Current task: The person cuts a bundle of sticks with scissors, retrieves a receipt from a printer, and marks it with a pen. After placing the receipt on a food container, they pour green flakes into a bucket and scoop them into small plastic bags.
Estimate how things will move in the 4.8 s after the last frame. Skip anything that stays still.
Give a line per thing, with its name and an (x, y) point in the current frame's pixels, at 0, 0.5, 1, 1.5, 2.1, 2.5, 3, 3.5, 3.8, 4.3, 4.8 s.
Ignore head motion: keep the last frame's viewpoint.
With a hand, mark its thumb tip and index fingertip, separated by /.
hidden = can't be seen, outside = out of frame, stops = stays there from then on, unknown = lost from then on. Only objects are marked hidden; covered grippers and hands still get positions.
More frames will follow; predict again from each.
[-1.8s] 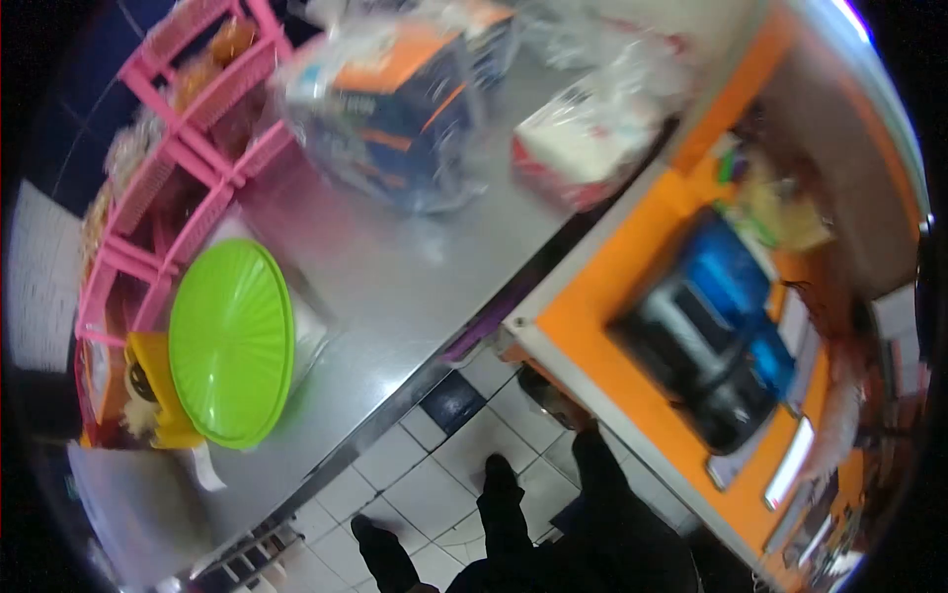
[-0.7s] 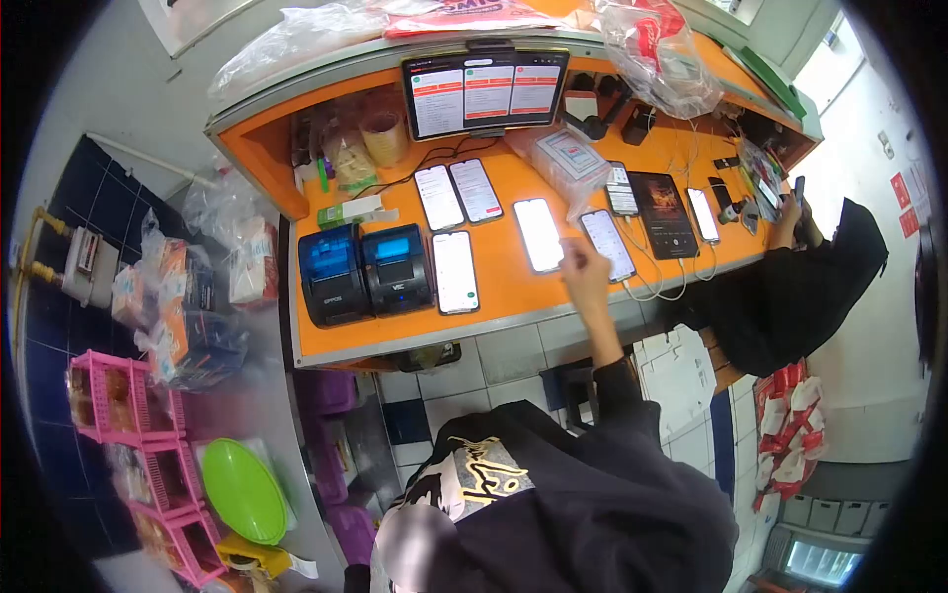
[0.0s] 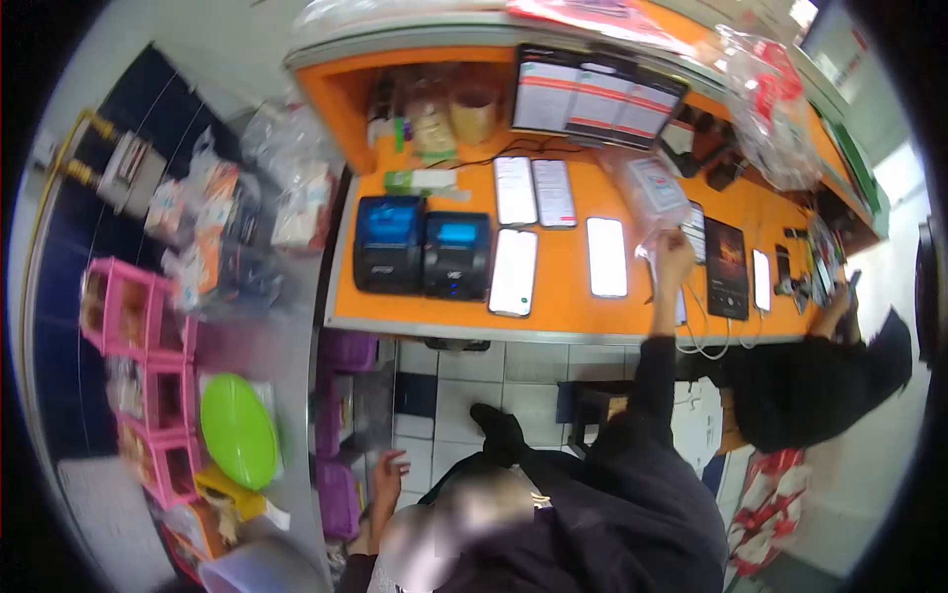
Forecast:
pack of small zip bags with blue and white label: hidden (372, 518) outside outside outside outside outside stops
left hand: (396, 463)/(398, 448) (346, 548)/(343, 543) outside outside outside outside outside outside outside outside outside
right hand: (657, 229)/(661, 231) (357, 552)/(354, 545) outside outside outside outside outside outside outside outside (210, 588)/(209, 588)

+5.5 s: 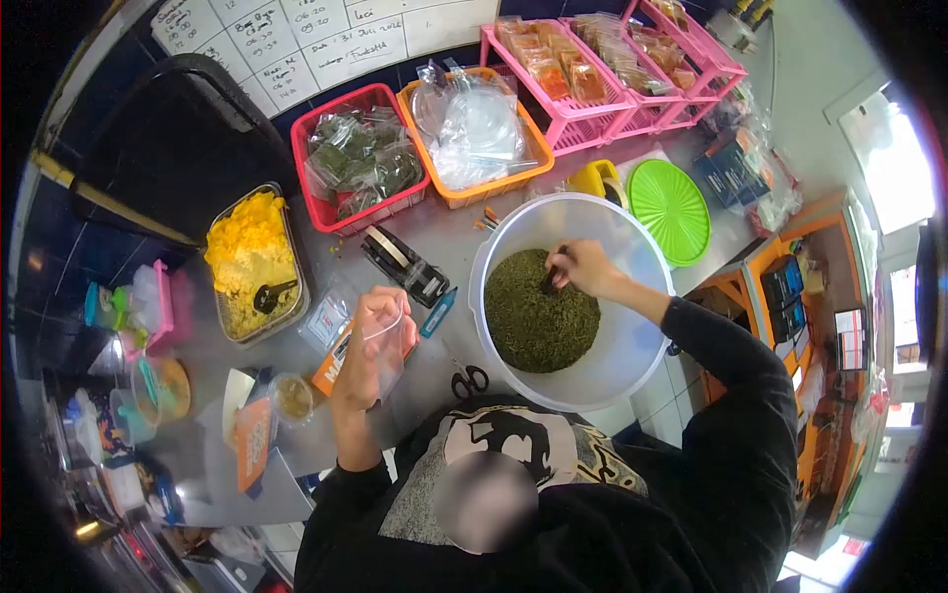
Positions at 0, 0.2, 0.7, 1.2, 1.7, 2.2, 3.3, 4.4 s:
small clear zip bag: (387, 350) (390, 349) (409, 359) (532, 332) (584, 302) (561, 286) (551, 291) (545, 273)
black plastic spoon: (552, 276) (536, 297) (545, 297) (649, 260) (670, 252) (644, 252) (648, 247) hidden
left hand: (380, 333)/(398, 311) (370, 330)/(395, 305) (381, 360)/(391, 330) (545, 368)/(512, 270) (596, 314)/(589, 250) (573, 299)/(552, 241) (563, 303)/(550, 245) (552, 280)/(519, 219)
right hand: (554, 255)/(552, 263) (534, 277)/(532, 289) (554, 262)/(550, 278) (694, 224)/(677, 236) (722, 219)/(703, 228) (676, 244)/(667, 242) (702, 207)/(683, 221) (539, 290)/(539, 299)

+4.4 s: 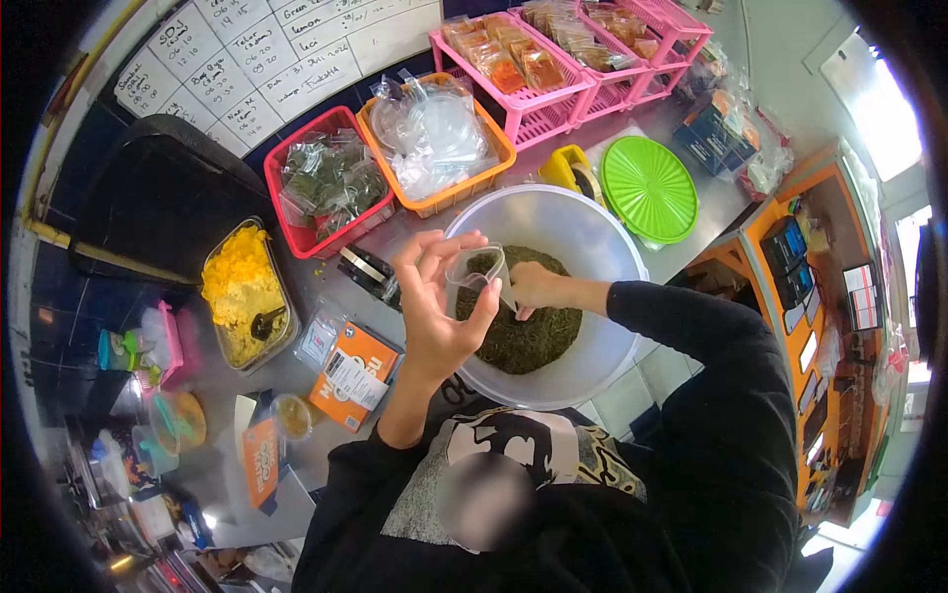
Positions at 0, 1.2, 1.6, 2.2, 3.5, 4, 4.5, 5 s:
small clear zip bag: (480, 276) (515, 280) (518, 277) (548, 287) (571, 289) (543, 289) (545, 276) (558, 295)
left hand: (492, 281)/(443, 226) (525, 288)/(493, 219) (539, 289)/(503, 219) (554, 316)/(546, 291) (551, 314)/(541, 267) (527, 283)/(515, 257) (525, 243)/(481, 228) (545, 269)/(503, 248)
right hand: (510, 288)/(513, 297) (621, 246)/(613, 226) (546, 291)/(540, 278) (598, 297)/(592, 289) (618, 279)/(616, 272) (579, 280)/(577, 277) (580, 263)/(598, 248) (569, 267)/(590, 248)

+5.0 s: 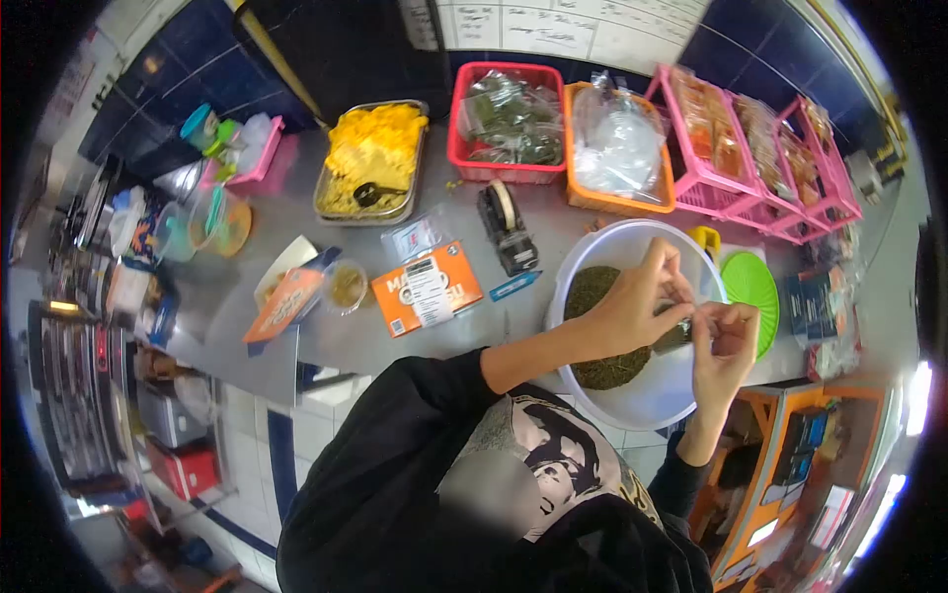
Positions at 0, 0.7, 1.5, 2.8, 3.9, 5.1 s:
pack of small zip bags with blue and white label: (416, 239) (416, 239) (425, 222) (425, 219) (439, 223) (439, 223)
small clear zip bag: (677, 329) (418, 286) stops
small clear zip bag: hidden hidden hidden (555, 232) (598, 340) (562, 203)
left hand: (685, 302)/(671, 265) (430, 291)/(417, 254) (388, 286)/(374, 262) (410, 217)/(372, 189) (608, 372)/(610, 372) (556, 167)/(571, 179)
right hand: (696, 313)/(720, 309) (476, 271)/(467, 250) (434, 212)/(445, 204) (550, 239)/(565, 233) (628, 385)/(641, 381) (619, 300)/(630, 295)

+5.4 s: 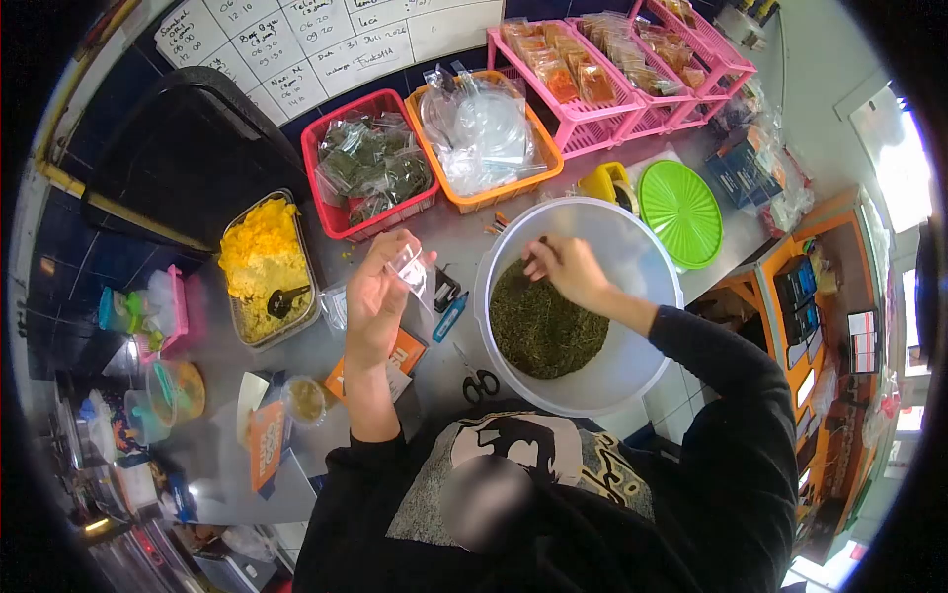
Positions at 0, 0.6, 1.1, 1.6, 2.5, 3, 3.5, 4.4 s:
small clear zip bag: (415, 279) (419, 288) (574, 313) (587, 291) (568, 287) (501, 276) (515, 294) (562, 284)
black plastic spoon: (538, 252) (587, 263) (658, 253) (678, 261) (570, 286) (536, 293) (603, 249) (606, 267)
left hand: (392, 272)/(414, 244) (405, 270)/(406, 269) (586, 326)/(584, 267) (595, 301)/(589, 239) (584, 292)/(561, 241) (518, 281)/(472, 230) (535, 297)/(498, 234) (577, 287)/(556, 228)
right hand: (533, 247)/(532, 258) (613, 220)/(599, 236) (708, 213)/(685, 227) (712, 279)/(703, 272) (633, 285)/(629, 273) (528, 273)/(530, 283) (624, 201)/(613, 218) (626, 240)/(616, 250)

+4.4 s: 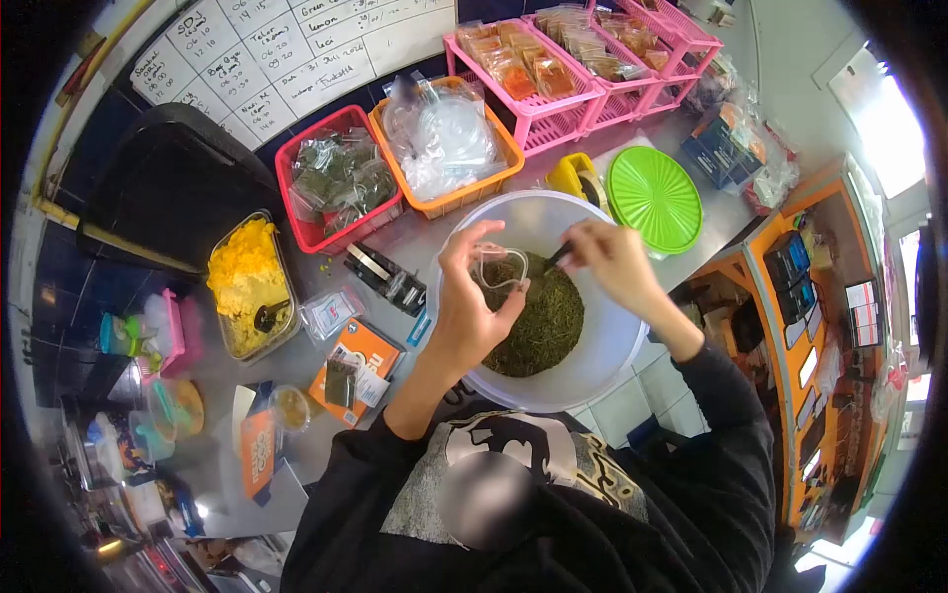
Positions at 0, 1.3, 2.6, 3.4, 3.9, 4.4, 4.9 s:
small clear zip bag: (501, 276) (529, 284) (540, 287) (548, 294) (538, 268) (553, 285) (540, 297)
black plastic spoon: (558, 256) (573, 236) hidden (580, 302) stops
left hand: (522, 278)/(484, 220) (542, 289)/(516, 224) (525, 311)/(514, 229) (536, 285)/(534, 253) (518, 251)/(522, 241) (535, 261)/(538, 246) (519, 263)/(518, 257)
right hand: (575, 227)/(568, 238) (640, 201)/(620, 207) (574, 285)/(571, 281) (584, 274)/(583, 270) (546, 301)/(552, 267) (582, 272)/(586, 256) (582, 278)/(584, 268)

